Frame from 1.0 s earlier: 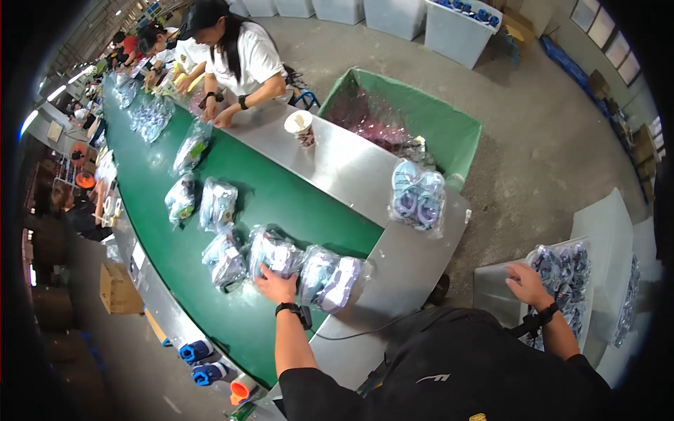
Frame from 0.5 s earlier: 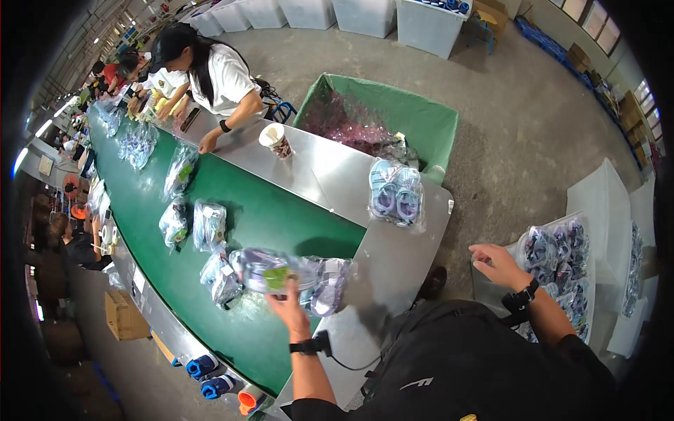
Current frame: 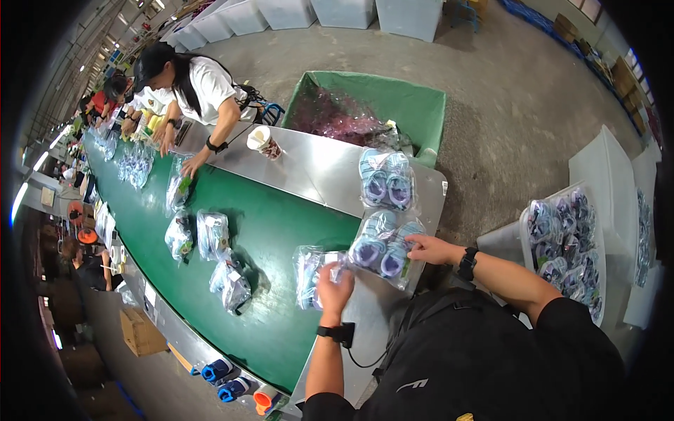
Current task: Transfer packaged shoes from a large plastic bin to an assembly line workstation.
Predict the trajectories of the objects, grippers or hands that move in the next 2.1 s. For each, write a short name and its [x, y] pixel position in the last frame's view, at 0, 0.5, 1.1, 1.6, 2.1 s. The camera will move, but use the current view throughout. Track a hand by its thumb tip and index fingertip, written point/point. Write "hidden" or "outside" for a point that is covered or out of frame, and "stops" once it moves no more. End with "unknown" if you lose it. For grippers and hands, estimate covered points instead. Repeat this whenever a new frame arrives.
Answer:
bagged pair of light blue and purple shoes: [319, 277] [324, 280] [345, 295] [339, 291] [350, 276]
left hand: [348, 275]/[338, 265] [315, 267]/[293, 265] [342, 331]/[328, 314] [342, 306]/[312, 294] [352, 293]/[328, 272]
right hand: [411, 257]/[403, 240] [414, 262]/[407, 241] [411, 256]/[408, 238] [402, 261]/[403, 235] [417, 262]/[418, 232]

